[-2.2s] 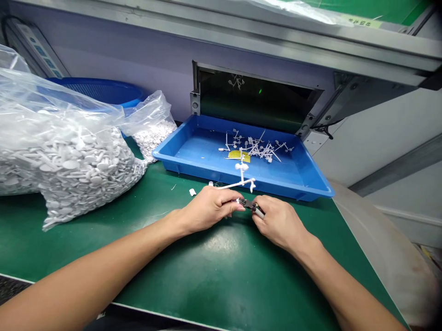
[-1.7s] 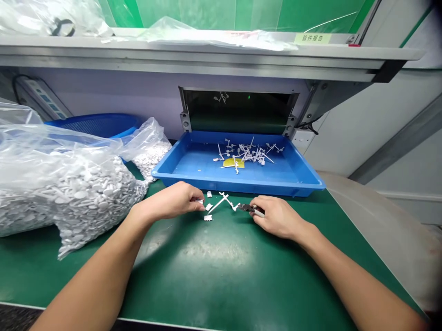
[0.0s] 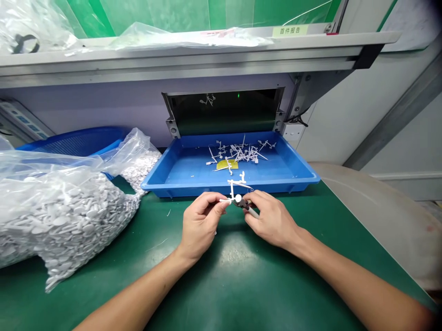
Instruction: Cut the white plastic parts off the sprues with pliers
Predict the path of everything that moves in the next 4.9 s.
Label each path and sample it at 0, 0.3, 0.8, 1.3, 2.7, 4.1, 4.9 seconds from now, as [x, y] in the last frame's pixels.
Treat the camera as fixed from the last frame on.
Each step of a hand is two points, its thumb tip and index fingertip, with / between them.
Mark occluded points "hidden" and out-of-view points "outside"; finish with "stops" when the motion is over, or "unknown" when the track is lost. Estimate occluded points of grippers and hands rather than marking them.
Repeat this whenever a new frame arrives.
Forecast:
small cutting pliers: [247, 207] [247, 209] [253, 197] [251, 206] [246, 204] [261, 191] [294, 159]
white plastic sprue: [233, 185] [236, 187] [225, 206] [214, 224] [227, 183] [224, 201] [270, 157]
round white plastic part: [228, 201] [225, 203] [230, 202] outside hidden hidden hidden
round white plastic part: [238, 198] [240, 202] hidden hidden [228, 200] [234, 202] hidden
left hand: [228, 203]/[227, 202] [228, 206]/[229, 205] [229, 203]/[229, 204] [4, 162]/[7, 153] [226, 202]/[226, 199] [236, 202]/[234, 200] [108, 134]/[89, 135]
right hand: [250, 212]/[243, 206] [250, 213]/[244, 208] [252, 204]/[256, 210] [252, 213]/[250, 206] [250, 211]/[242, 205] [248, 201]/[245, 194] [286, 166]/[287, 167]

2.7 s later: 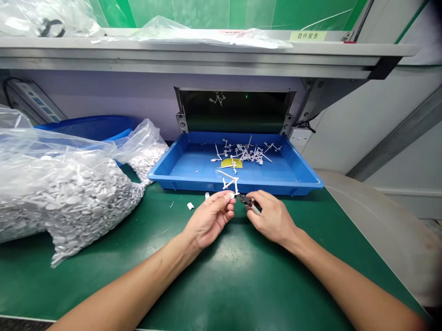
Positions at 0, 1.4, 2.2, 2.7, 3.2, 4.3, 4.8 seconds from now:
small cutting pliers: [249, 202] [266, 190] [300, 162] [337, 162] [258, 192] [246, 207] [257, 206]
white plastic sprue: [231, 180] [228, 197] [277, 158] [379, 213] hidden hidden hidden
white plastic sprue: [218, 155] [218, 155] [218, 155] [218, 155] [235, 149] [239, 188] [228, 192]
rectangular white plastic part: hidden hidden hidden hidden hidden [235, 204] [214, 208]
left hand: [230, 197]/[231, 195] [240, 199]/[238, 197] [122, 121]/[106, 120] [214, 153]/[209, 150] [234, 163]/[235, 163] [232, 207]/[242, 199] [217, 210]/[226, 209]
right hand: [252, 209]/[245, 203] [252, 199]/[249, 192] [293, 168]/[292, 169] [316, 164]/[310, 160] [259, 198]/[253, 189] [251, 214]/[246, 209] [252, 210]/[249, 212]

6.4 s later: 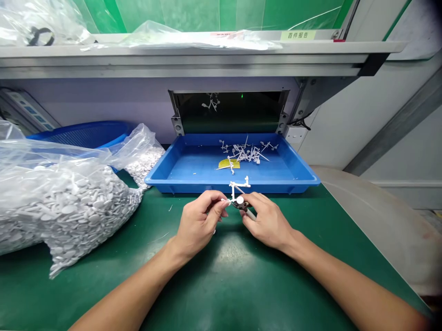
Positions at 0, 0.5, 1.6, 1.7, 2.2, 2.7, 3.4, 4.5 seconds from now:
small cutting pliers: [244, 208] [246, 209] [237, 220] [236, 216] [250, 200] [244, 199] [248, 202] [246, 207]
white plastic sprue: [234, 187] [237, 188] [230, 210] [232, 208] [234, 204] [233, 200] [232, 196] [226, 189]
round white plastic part: [240, 200] [242, 202] hidden hidden hidden hidden hidden [227, 203]
left hand: [226, 203]/[227, 203] [227, 204]/[229, 205] outside outside [222, 213]/[234, 205] [228, 197]/[227, 200] [232, 208]/[231, 210] [229, 204]/[227, 204]
right hand: [247, 213]/[238, 204] [247, 215]/[240, 209] [241, 223]/[233, 214] [242, 220]/[234, 212] [242, 218]/[242, 215] [236, 213]/[238, 213] [250, 207]/[244, 202] [250, 213]/[244, 208]

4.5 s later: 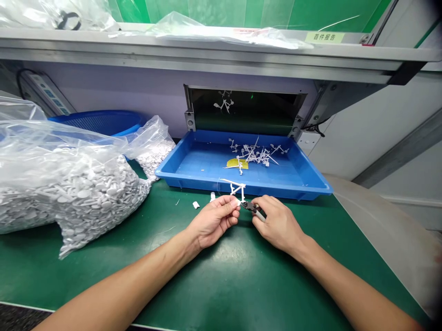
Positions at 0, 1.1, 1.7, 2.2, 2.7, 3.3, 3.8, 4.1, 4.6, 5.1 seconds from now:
small cutting pliers: [254, 209] [267, 200] [259, 206] [254, 206] [248, 212] [261, 205] [258, 207] [258, 208] [257, 200] [263, 201]
white plastic sprue: [238, 188] [196, 219] [196, 219] [250, 161] hidden hidden hidden hidden hidden hidden
white plastic sprue: [240, 165] [240, 165] [240, 165] [240, 165] [240, 165] [253, 208] [255, 216] [255, 216] [265, 208] [273, 210]
rectangular white plastic part: hidden hidden hidden hidden hidden [257, 230] [257, 239] [255, 234] [275, 214] [289, 215]
round white plastic part: hidden hidden hidden hidden hidden [255, 187] [254, 195] [256, 198] [256, 201] [255, 204]
left hand: [239, 203]/[237, 203] [201, 139]/[201, 140] [186, 213]/[176, 215] [239, 176]/[233, 178] [247, 155]/[243, 155] [249, 195]/[244, 199] [248, 201]/[243, 206] [248, 200]/[241, 205] [164, 125]/[160, 128] [226, 163]/[226, 161]
right hand: [259, 215]/[252, 210] [260, 204]/[257, 203] [258, 211]/[253, 209] [258, 212]/[254, 211] [256, 217]/[251, 213] [262, 210]/[254, 202] [259, 214]/[251, 207] [259, 215]/[250, 210] [252, 212]/[247, 215] [265, 228]/[256, 222]

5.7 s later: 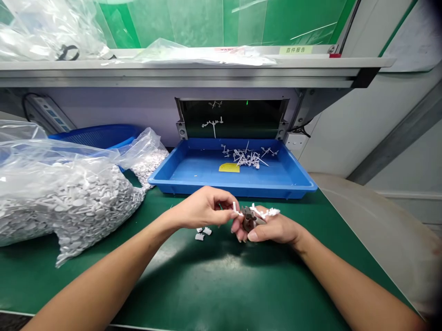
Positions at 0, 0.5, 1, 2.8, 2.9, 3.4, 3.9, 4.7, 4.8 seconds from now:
small cutting pliers: [249, 219] [240, 205] [242, 209] [258, 200] [254, 191] [249, 194] [244, 208] [242, 209] [244, 213]
white plastic sprue: [257, 212] [223, 180] [234, 188] [242, 188] [237, 187] [236, 189] [231, 189] [233, 193] [237, 196]
rectangular white plastic part: [273, 211] [231, 165] [246, 174] hidden hidden [236, 202] [229, 206] stops
round white plastic part: [235, 208] [219, 195] [225, 203] hidden hidden hidden hidden hidden hidden
left hand: [236, 212]/[237, 213] [223, 199]/[221, 194] [229, 207]/[230, 202] [44, 155]/[53, 143] [116, 175]/[126, 167] [236, 207]/[236, 193] [228, 207]/[233, 202] [227, 209]/[234, 204] [228, 210]/[236, 205]
right hand: [251, 238]/[235, 228] [242, 214]/[234, 207] [245, 216]/[234, 208] [240, 208]/[242, 198] [240, 204]/[239, 197] [237, 203]/[235, 197] [247, 212]/[241, 207] [248, 215]/[247, 216] [246, 217]/[247, 220]

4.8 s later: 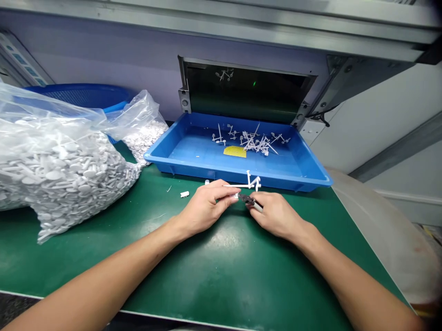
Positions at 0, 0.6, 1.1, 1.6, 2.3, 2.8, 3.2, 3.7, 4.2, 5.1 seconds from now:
small cutting pliers: [251, 202] [246, 202] [373, 157] [280, 187] [250, 202] [247, 203] [254, 207] [255, 203] [273, 182] [253, 196]
white plastic sprue: [247, 185] [313, 161] [376, 138] hidden hidden hidden hidden hidden hidden hidden
white plastic sprue: [220, 136] [220, 136] [220, 136] [229, 122] [241, 178] [240, 179] [233, 177] [246, 188] [247, 171] [248, 170]
rectangular white plastic part: [236, 196] [204, 198] [179, 199] [179, 199] [179, 199] [179, 199] hidden hidden hidden hidden
rectangular white plastic part: hidden hidden hidden hidden [235, 194] [235, 196] [214, 205] hidden hidden hidden
left hand: [237, 199]/[246, 195] [198, 192]/[202, 188] [212, 135]/[211, 131] [227, 135]/[227, 138] [234, 197]/[242, 189] [233, 198]/[241, 193] [215, 206]/[219, 202] [244, 189]/[238, 185] [247, 185]/[243, 186] [238, 188]/[238, 187]
right hand: [253, 207]/[253, 211] [257, 206]/[247, 197] [351, 165]/[347, 152] [283, 185]/[279, 178] [256, 206]/[250, 201] [254, 208]/[252, 208] [262, 214]/[266, 218] [267, 211]/[269, 214] [271, 193]/[268, 194] [255, 204]/[248, 194]

